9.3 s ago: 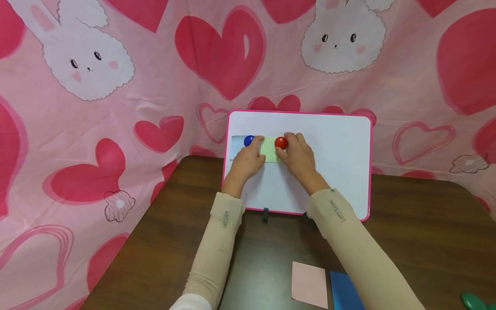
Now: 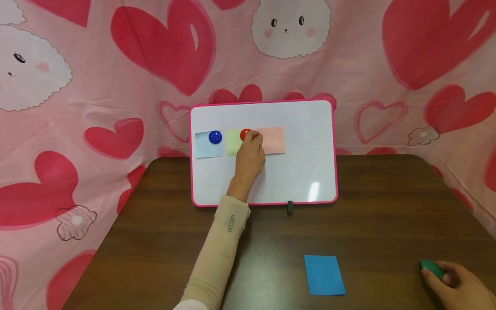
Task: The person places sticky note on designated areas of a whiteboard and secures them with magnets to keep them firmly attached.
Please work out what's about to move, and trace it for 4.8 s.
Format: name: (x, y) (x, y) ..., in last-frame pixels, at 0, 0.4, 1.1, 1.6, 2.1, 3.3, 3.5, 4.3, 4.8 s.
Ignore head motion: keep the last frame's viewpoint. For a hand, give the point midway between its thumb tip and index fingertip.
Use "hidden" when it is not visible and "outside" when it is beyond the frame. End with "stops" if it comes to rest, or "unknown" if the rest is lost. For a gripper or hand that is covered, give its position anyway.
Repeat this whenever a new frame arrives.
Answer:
green round magnet: (432, 269) (431, 269) (431, 268) (432, 268) (433, 265) (392, 223) (382, 214) (347, 180) (324, 157)
right hand: (440, 273) (440, 273) (440, 273) (440, 272) (439, 268) (395, 227) (385, 217) (350, 182) (326, 159)

